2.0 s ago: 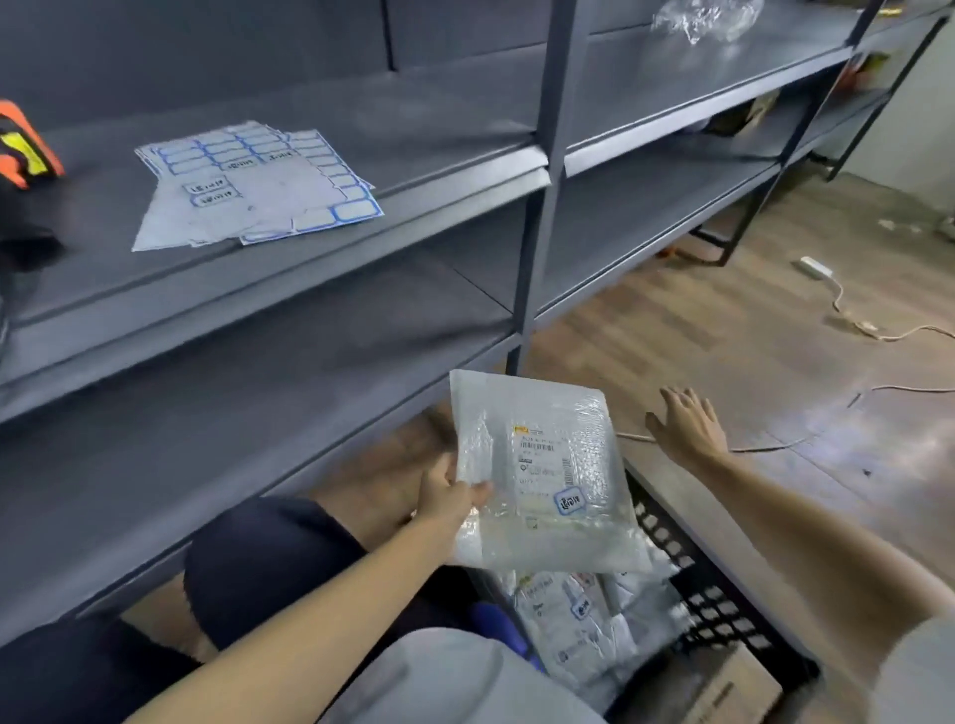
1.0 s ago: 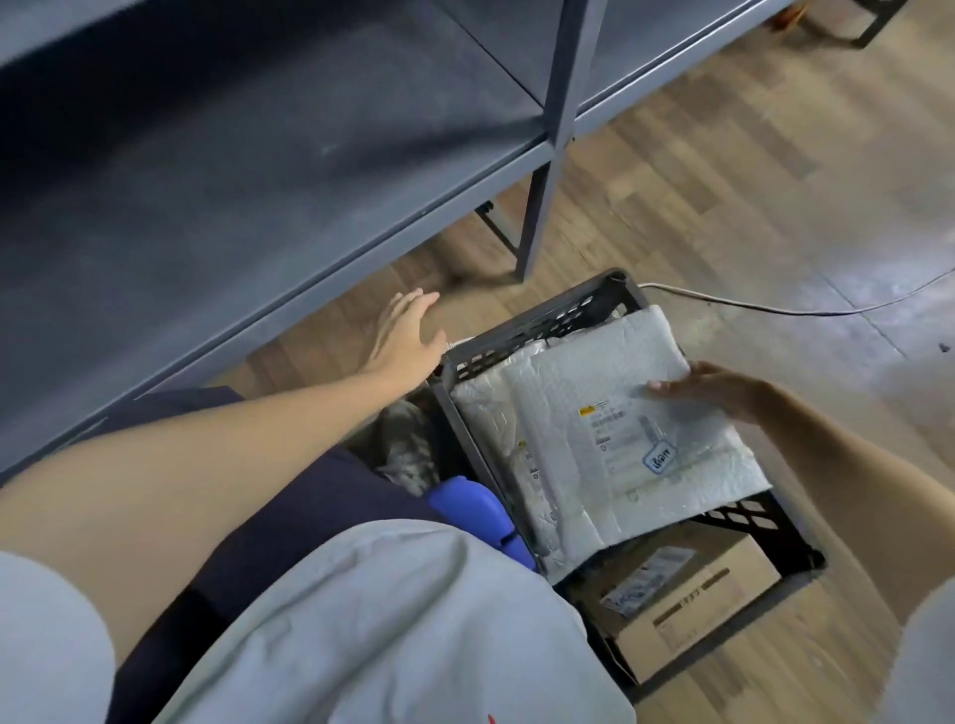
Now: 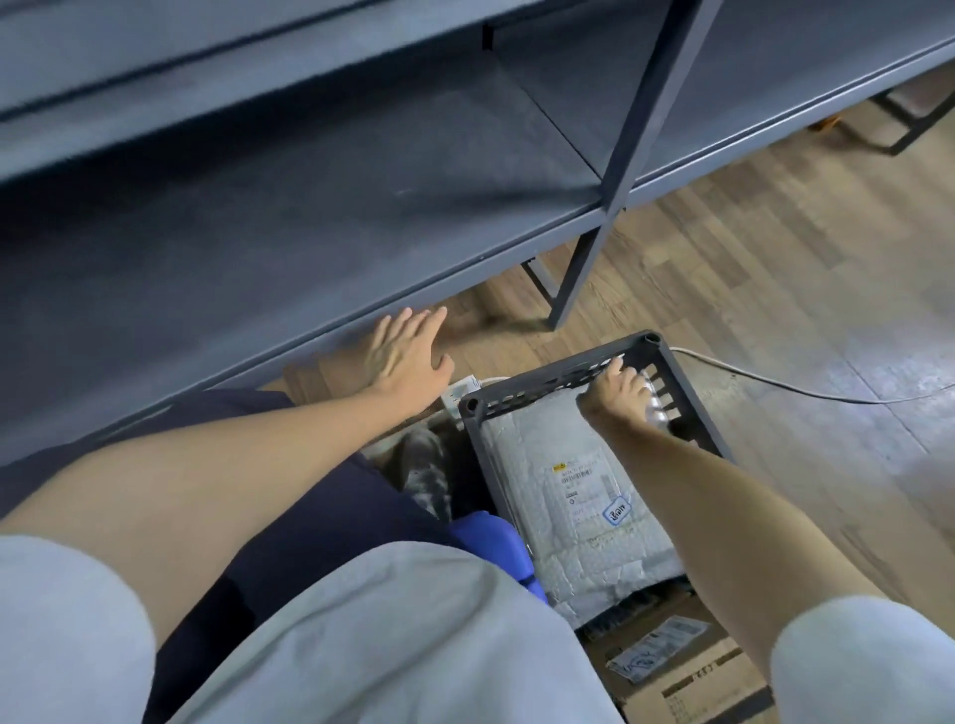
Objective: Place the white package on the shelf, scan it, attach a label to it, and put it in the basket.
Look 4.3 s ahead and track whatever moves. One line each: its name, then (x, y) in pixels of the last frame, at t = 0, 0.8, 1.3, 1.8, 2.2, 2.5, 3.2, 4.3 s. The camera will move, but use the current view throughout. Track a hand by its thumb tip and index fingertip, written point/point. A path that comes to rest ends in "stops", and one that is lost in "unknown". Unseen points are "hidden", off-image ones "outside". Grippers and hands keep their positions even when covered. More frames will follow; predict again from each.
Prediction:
left hand: (443, 347)/(439, 299) outside outside outside outside outside outside outside
right hand: (597, 392)/(616, 370) (14, 384)/(26, 326) outside outside outside outside outside outside

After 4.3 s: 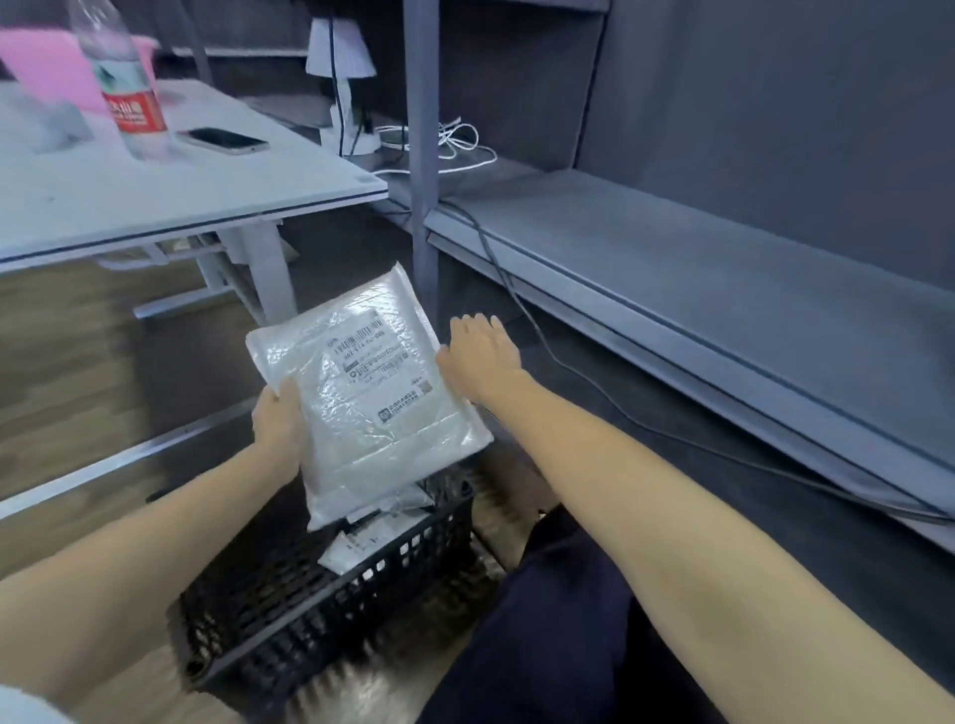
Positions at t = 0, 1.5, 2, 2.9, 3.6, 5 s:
large white plastic package: (370, 396) outside outside outside outside (943, 328)
left hand: (284, 381)/(294, 385) (842, 155)/(812, 186) (899, 204)/(835, 172) (935, 220)/(880, 197) (938, 219)/(891, 196) (826, 277)/(793, 292)
right hand: (448, 340)/(457, 326) outside outside outside outside outside

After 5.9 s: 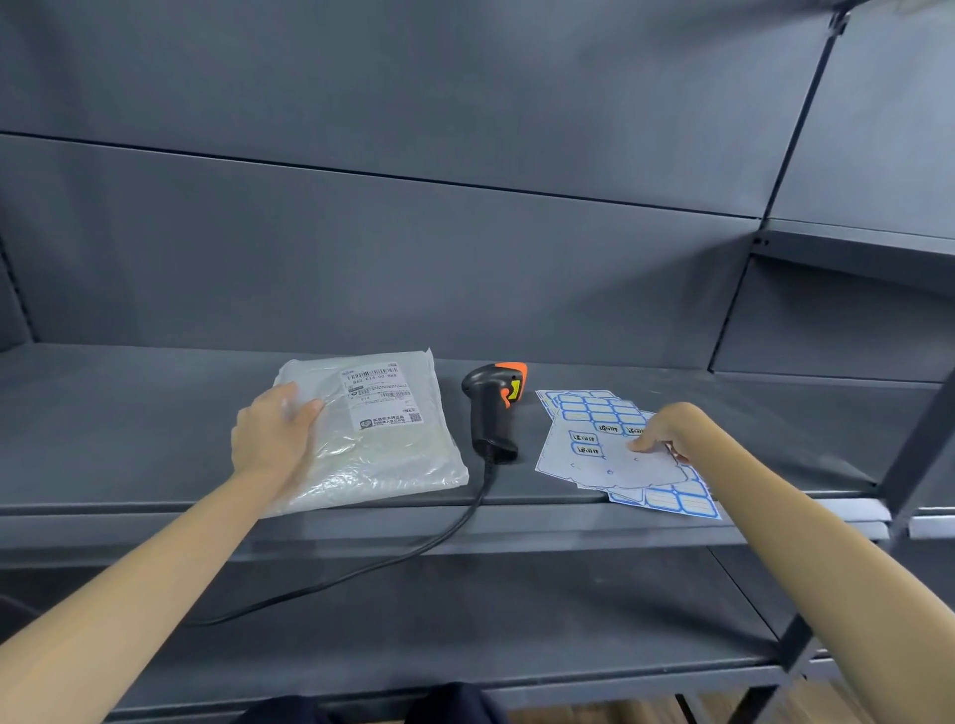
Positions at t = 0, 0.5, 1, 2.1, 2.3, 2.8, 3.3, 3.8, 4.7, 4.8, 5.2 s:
mostly empty label sheet: (622, 457) (569, 366) (410, 402) (395, 408) (372, 391) (260, 362) (268, 369) (286, 356) (617, 426) (625, 449) (627, 467)
small blue-bordered label sticker: (583, 437) (529, 353) (377, 365) (383, 346) (416, 317) (414, 395) (409, 421) (408, 417) (408, 417) (408, 417) (417, 411)
left hand: (314, 397)/(296, 421) (343, 356)/(333, 354) (383, 392)/(382, 361) (361, 390)/(376, 373) (340, 379)/(349, 359) (225, 360)/(227, 317) (231, 370)/(234, 323) (251, 352)/(252, 310) (309, 410)/(286, 416) (315, 420)/(285, 419) (313, 397)/(292, 412)
right hand: (633, 432)/(663, 442) (588, 334)/(595, 326) (437, 350)/(456, 318) (389, 345)/(395, 350) (417, 312)/(429, 324) (416, 394)/(431, 392) (412, 424)/(416, 402) (410, 372)/(408, 393) (641, 406)/(641, 397) (649, 435)/(648, 425) (652, 437)/(648, 431)

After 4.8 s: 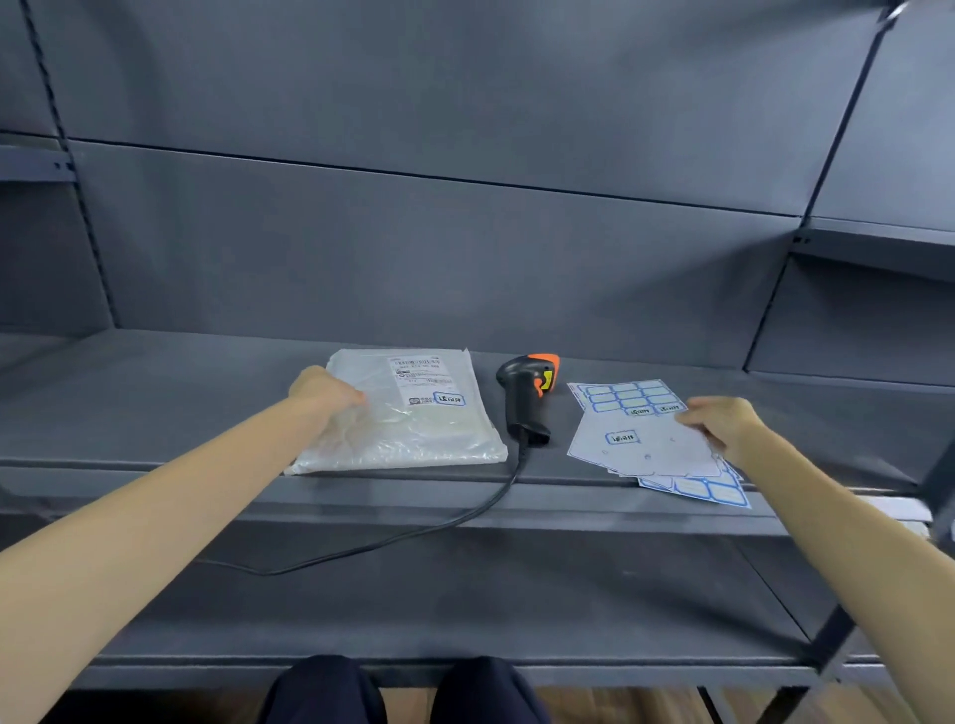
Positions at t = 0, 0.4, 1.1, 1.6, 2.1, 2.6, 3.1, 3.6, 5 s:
large white plastic package: (403, 411) (412, 401) (612, 423) (851, 585) outside outside outside outside hidden
small blue-bordered label sticker: (449, 399) (458, 395) (655, 430) (896, 613) outside outside outside outside hidden
left hand: (366, 400)/(339, 398) (365, 379)/(346, 391) (548, 391)/(545, 393) (751, 524)/(757, 518) outside outside outside outside/(677, 723) (312, 616)/(291, 592)
right hand: (681, 428)/(681, 418) (684, 429)/(680, 424) (784, 441)/(802, 427) outside outside outside outside outside (365, 607)/(383, 570)

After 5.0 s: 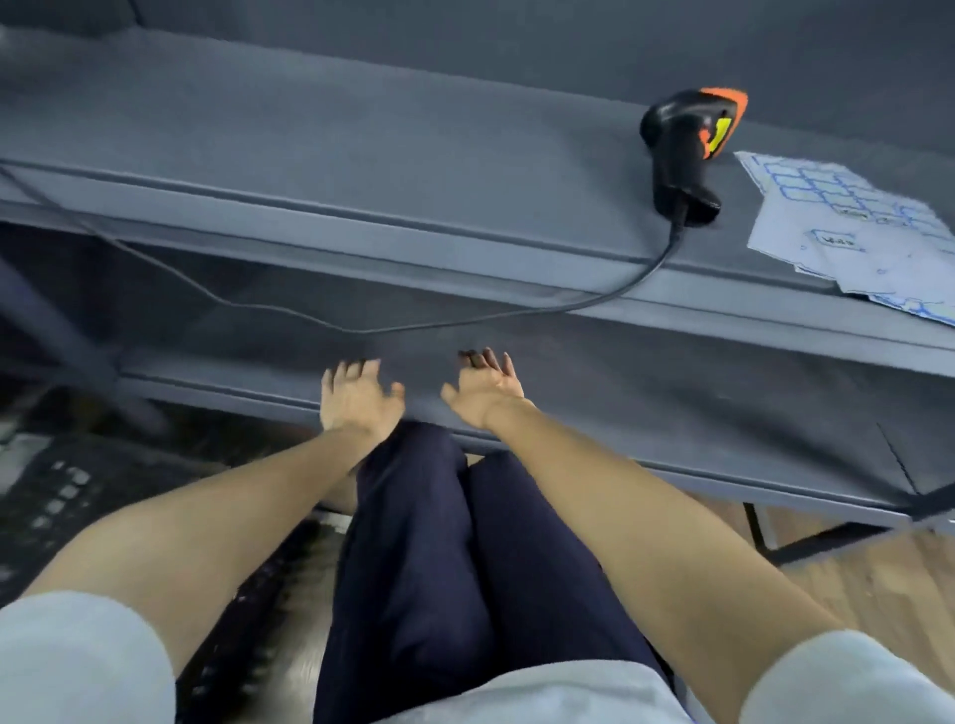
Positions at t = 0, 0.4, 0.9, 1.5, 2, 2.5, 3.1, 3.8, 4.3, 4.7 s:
small white package: hidden (149, 534) (149, 534) (149, 534) (157, 537) (96, 553) (0, 473) (208, 30) (497, 8) (575, 48)
left hand: (394, 383)/(372, 360) (239, 457)/(206, 431) (145, 592)/(113, 594) (174, 548)/(188, 572) (178, 574)/(165, 579) (120, 599)/(98, 597) outside (137, 98)/(131, 80) (396, 77)/(404, 33) (460, 83)/(524, 5)
right hand: (446, 383)/(463, 352) (271, 428)/(284, 383) (172, 557)/(179, 510) (181, 555)/(186, 521) (188, 549)/(192, 515) (159, 549)/(168, 508) (72, 428)/(85, 383) (440, 92)/(454, 59) (697, 27)/(719, 3) (656, 8)/outside

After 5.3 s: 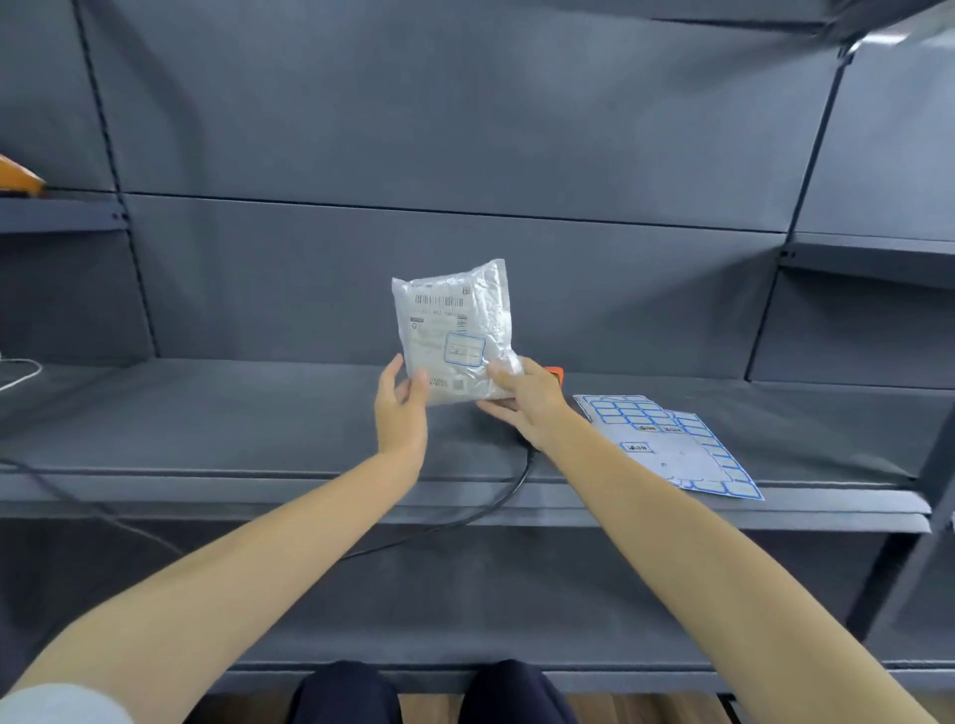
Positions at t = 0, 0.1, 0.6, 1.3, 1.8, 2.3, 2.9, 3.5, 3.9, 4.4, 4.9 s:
small white package: (455, 333) (465, 340) (443, 377) (462, 371) (458, 370) (456, 370) (456, 371) (460, 371) (448, 384) (438, 401) (442, 403)
black and orange barcode scanner: (549, 382) (549, 382) (533, 399) (543, 383) (502, 374) (496, 388) (500, 392) (544, 392) (534, 400) stops
left hand: (425, 370)/(400, 354) (430, 373)/(394, 358) (414, 411)/(400, 398) (433, 402)/(425, 391) (436, 404)/(431, 392) (434, 404)/(431, 393) (434, 404)/(430, 391) (434, 403)/(429, 391) (427, 402)/(420, 386) (414, 419)/(400, 389) (402, 405)/(388, 388)
right hand: (487, 370)/(488, 361) (491, 375)/(488, 365) (524, 389)/(523, 380) (517, 385)/(531, 388) (487, 381)/(493, 382) (479, 405)/(484, 408) (481, 409)/(486, 412) (518, 396)/(538, 398) (515, 403)/(543, 403) (655, 438)/(682, 437) (676, 429)/(703, 432)

